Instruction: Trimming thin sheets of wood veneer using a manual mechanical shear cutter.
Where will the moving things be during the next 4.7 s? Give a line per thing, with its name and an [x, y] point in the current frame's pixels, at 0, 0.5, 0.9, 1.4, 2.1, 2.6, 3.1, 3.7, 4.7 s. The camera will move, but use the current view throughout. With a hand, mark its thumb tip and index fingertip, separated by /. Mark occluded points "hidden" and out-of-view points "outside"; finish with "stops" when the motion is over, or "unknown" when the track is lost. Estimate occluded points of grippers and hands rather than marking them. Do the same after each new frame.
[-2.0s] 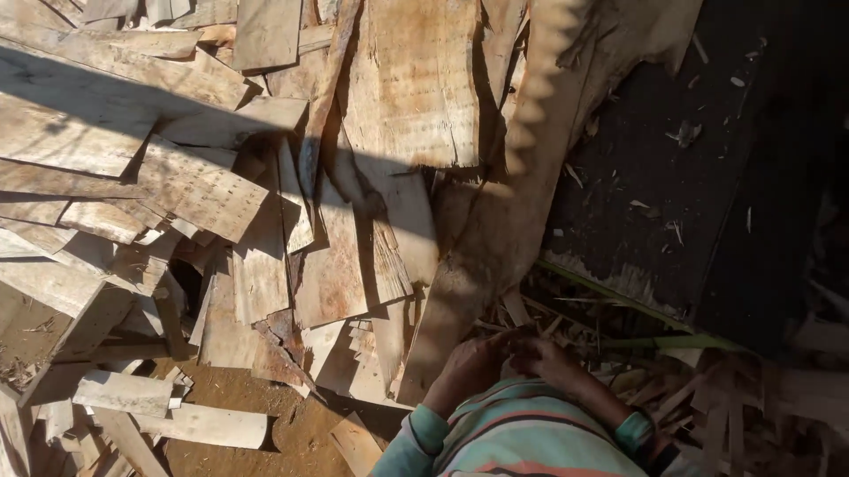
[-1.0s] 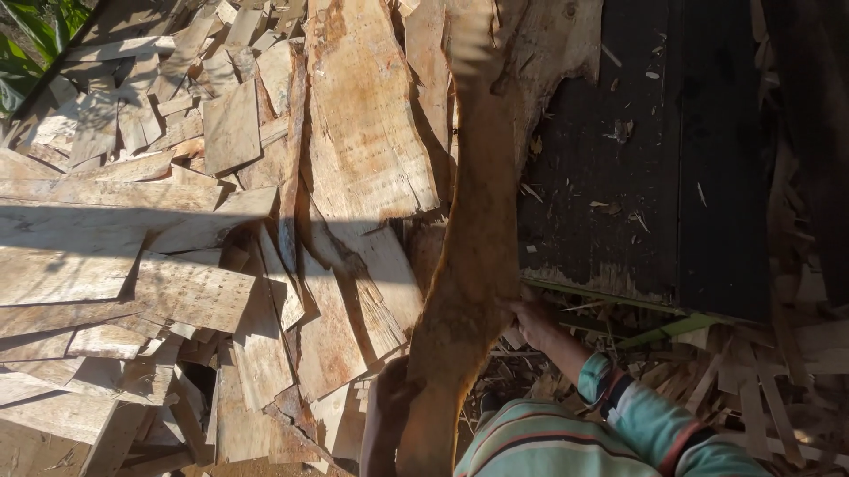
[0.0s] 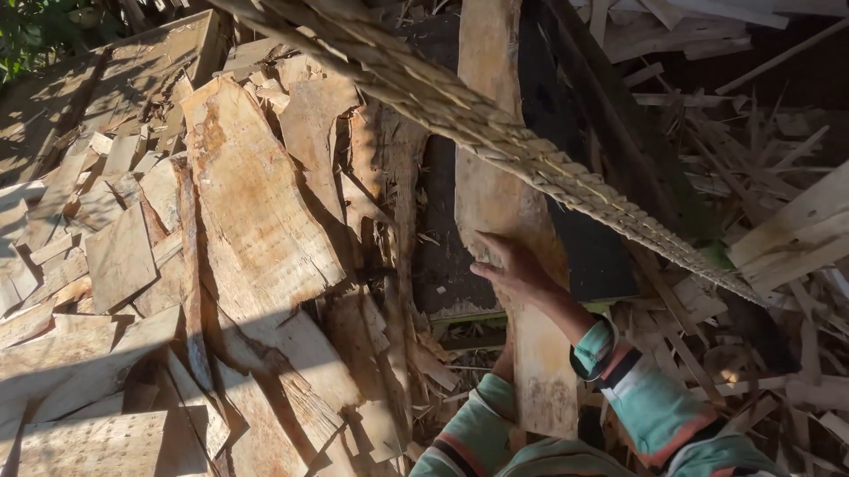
long narrow veneer strip: [504, 212] [600, 242] [601, 242] [608, 217] [590, 178] [589, 185] [588, 189] [598, 179] [564, 198]
green shear blade lever with black handle: [657, 172] [657, 172] [657, 172] [657, 172] [657, 172] [657, 172] [657, 172] [688, 163] [664, 193]
left hand: [527, 329]/[535, 318] [639, 349]/[639, 348] [583, 310]/[584, 312] [596, 260]/[587, 247] [630, 230]/[582, 202] [606, 299]/[590, 278] [586, 309]/[571, 287] [600, 289]/[582, 269] [551, 318]/[528, 300]
right hand: [476, 268]/[478, 232] [647, 356]/[686, 331] [690, 349]/[699, 335] [699, 380]/[709, 368] [631, 309]/[627, 286] [617, 318]/[613, 300] [667, 318]/[656, 309] [748, 341]/[764, 299] [722, 369]/[735, 345]

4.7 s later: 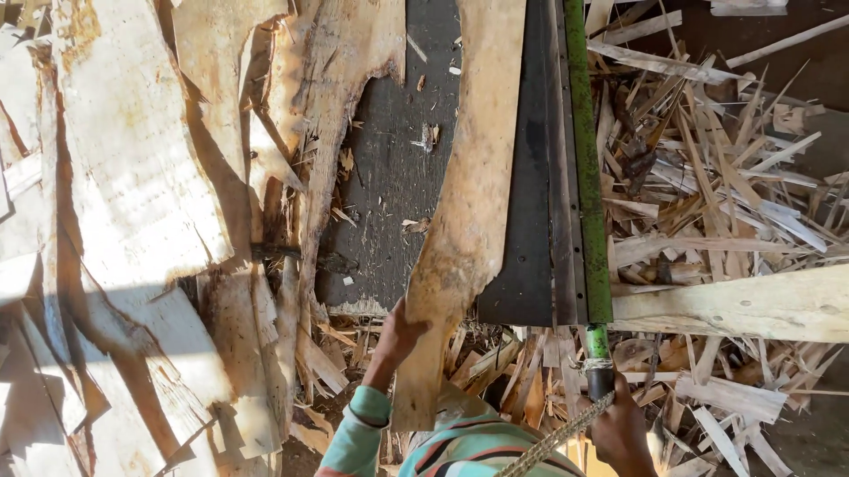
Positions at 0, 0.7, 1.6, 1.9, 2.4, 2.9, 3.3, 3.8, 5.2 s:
long narrow veneer strip: [475, 192] [466, 166] [505, 200] [522, 212] [526, 207] [529, 209] [521, 196] [521, 188] [508, 187]
green shear blade lever with black handle: [586, 212] [589, 198] [609, 204] [617, 191] [608, 189] [614, 195] [585, 194] [575, 193] [626, 218]
left hand: [431, 320]/[417, 293] [484, 238]/[473, 217] [483, 245]/[472, 206] [500, 273]/[484, 236] [502, 252]/[486, 219] [507, 246]/[490, 214] [504, 243]/[486, 211] [501, 236]/[488, 204] [501, 231]/[493, 221]
right hand: [579, 402]/[602, 378] [574, 384]/[595, 368] [594, 407]/[605, 381] [599, 411]/[608, 383] [594, 409]/[612, 384] [609, 399]/[623, 386] [583, 388]/[603, 377] [573, 386]/[597, 376] [558, 379]/[559, 381]

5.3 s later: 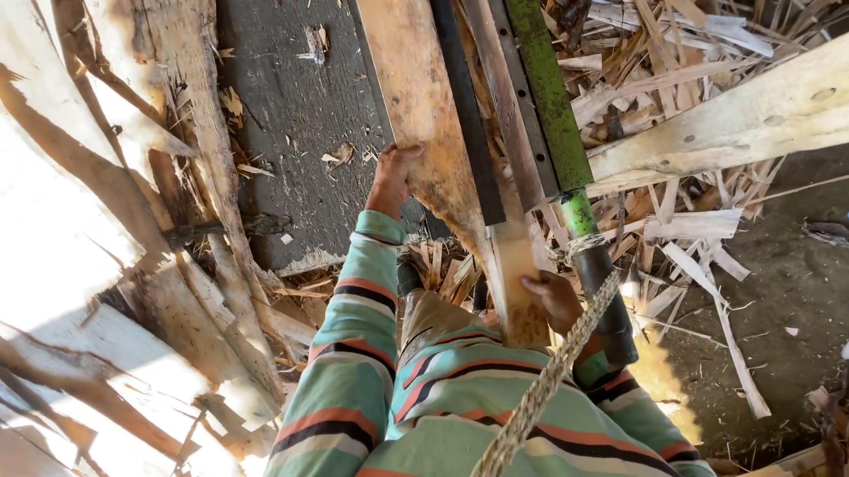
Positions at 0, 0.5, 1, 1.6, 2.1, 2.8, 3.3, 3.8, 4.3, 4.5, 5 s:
long narrow veneer strip: [419, 95] [381, 84] [281, 69] [258, 142] [190, 170] [255, 204] [232, 207] [292, 109] [343, 191] [341, 191] [301, 220]
green shear blade lever with black handle: [544, 95] [544, 95] [544, 95] [527, 72] [530, 70] [549, 62] [513, 87] [517, 63] [513, 74] [519, 69] [508, 71]
veneer offcut with a broad end: [515, 252] [584, 182] hidden hidden hidden hidden hidden hidden hidden hidden hidden
left hand: [423, 150]/[416, 144] [398, 143]/[388, 127] [373, 154]/[355, 138] [298, 166]/[305, 161] [336, 164]/[327, 163] [383, 178]/[378, 188] [370, 175]/[364, 186] [328, 250]/[319, 230] [362, 291]/[380, 284] [325, 293]/[337, 282] [288, 327]/[299, 311]
right hand: [525, 283]/[523, 286] [588, 280]/[585, 277] [614, 246]/[604, 231] [593, 302]/[588, 257] [567, 292]/[587, 263] [599, 289]/[612, 257] [565, 290]/[569, 253] [575, 288]/[584, 255] [574, 293]/[579, 267] stops

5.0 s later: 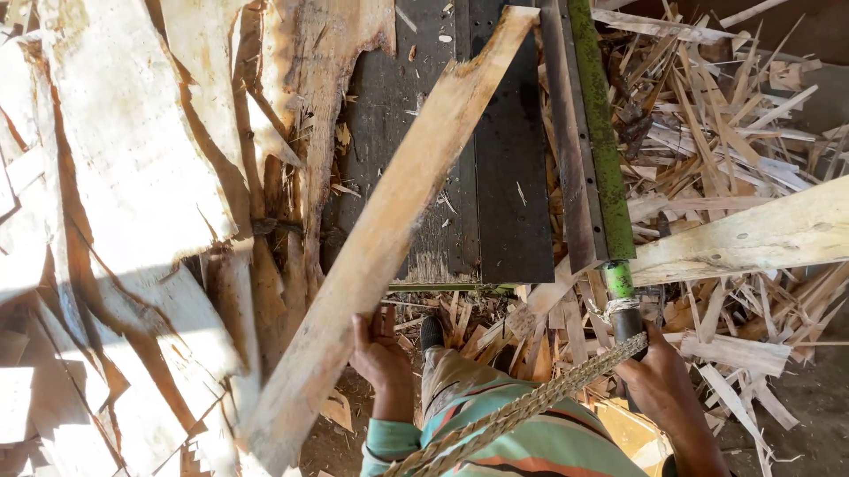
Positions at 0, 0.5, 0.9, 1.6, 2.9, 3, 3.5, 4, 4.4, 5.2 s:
long narrow veneer strip: [387, 228] [278, 257] [319, 219] [356, 211] [331, 267] [310, 278] outside hidden hidden hidden
wide ragged veneer sheet: [133, 130] [133, 130] [133, 130] [133, 130] [133, 130] [133, 130] [133, 130] [133, 130] [127, 106] [224, 214]
green shear blade lever with black handle: [594, 148] [606, 149] [603, 151] [627, 140] hidden hidden hidden hidden hidden hidden
left hand: [347, 318]/[358, 308] [240, 285]/[243, 267] [290, 227]/[283, 230] [338, 218]/[320, 227] [294, 272]/[285, 268] [267, 291]/[259, 286] [31, 472]/[11, 464] [213, 273]/[231, 259] [199, 205]/[214, 208] [305, 400]/[322, 372]
right hand: [612, 355]/[625, 333] [616, 358]/[633, 329] [611, 353]/[634, 327] [639, 354]/[663, 324] [520, 307]/[513, 304] [506, 303]/[500, 301] [190, 404]/[184, 395] outside outside [311, 299]/[329, 261]

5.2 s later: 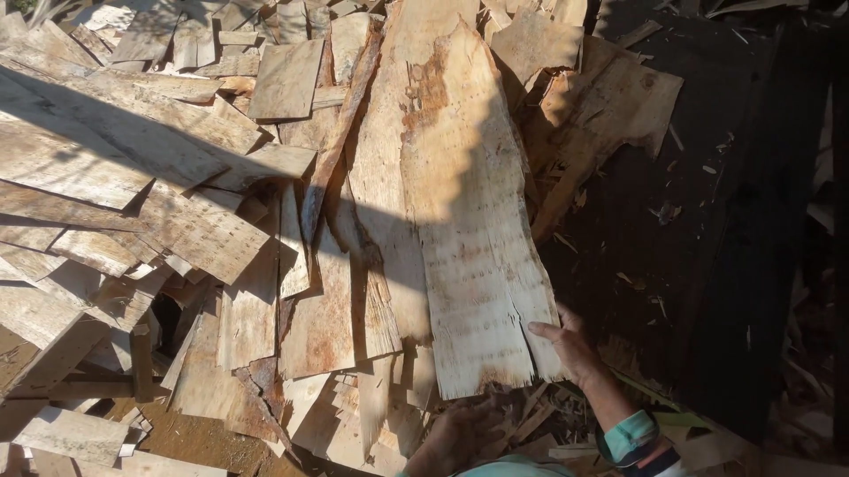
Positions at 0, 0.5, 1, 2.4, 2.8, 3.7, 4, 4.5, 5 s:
wide ragged veneer sheet: [475, 219] [615, 233] [760, 309] [802, 279] [804, 282] [779, 303] [760, 305] [762, 306] [765, 297]
thin veneer sliver: hidden hidden hidden hidden hidden outside [736, 405] [766, 401] outside
left hand: [482, 406]/[495, 392] [554, 368]/[558, 359] [663, 424]/[655, 410] [711, 384]/[702, 366] [713, 386]/[693, 363] [711, 405]/[687, 363] [782, 414]/[782, 382] stops
right hand: [532, 324]/[546, 301] [659, 393]/[669, 369] outside/[754, 474] outside outside outside [752, 459]/[734, 456] outside outside

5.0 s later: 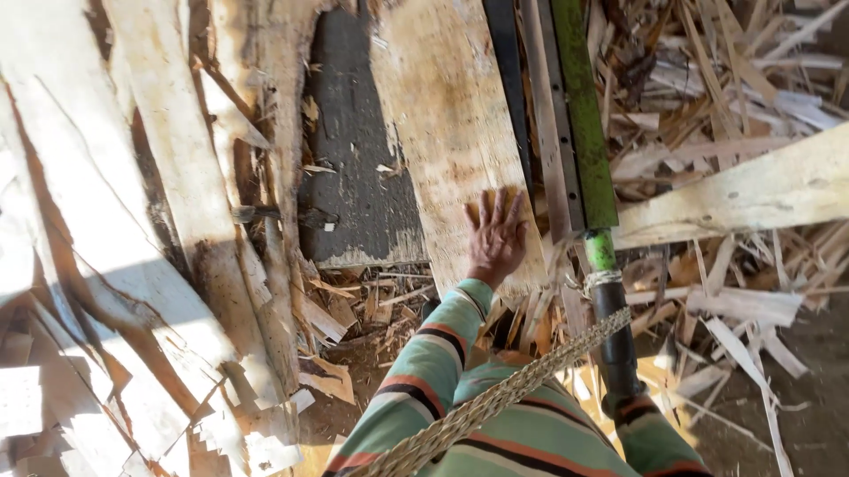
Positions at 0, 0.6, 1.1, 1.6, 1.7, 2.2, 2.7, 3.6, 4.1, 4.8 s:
wide ragged veneer sheet: [448, 133] [443, 118] [471, 121] [487, 136] [489, 132] [506, 75] [501, 89] [499, 95] [486, 100] [465, 103]
green shear blade lever with black handle: [577, 119] [577, 119] [577, 119] [577, 119] [577, 119] [571, 119] [551, 117] [527, 130] [536, 133] [553, 132]
left hand: [525, 217]/[519, 187] [507, 199]/[488, 177] [435, 219]/[435, 180] [471, 260]/[457, 234] [474, 253]/[459, 225] [489, 203]/[472, 177] [483, 200]/[468, 176] [482, 195]/[467, 171] [476, 194]/[462, 170] [460, 216]/[445, 194]
right hand: [569, 310]/[563, 293] [508, 302]/[511, 283] [547, 269]/[529, 259] [612, 276]/[583, 261] [655, 282]/[616, 263] [614, 328]/[647, 271] [608, 320]/[648, 273] [608, 324]/[633, 287] [576, 310]/[593, 293] [592, 316]/[621, 288]

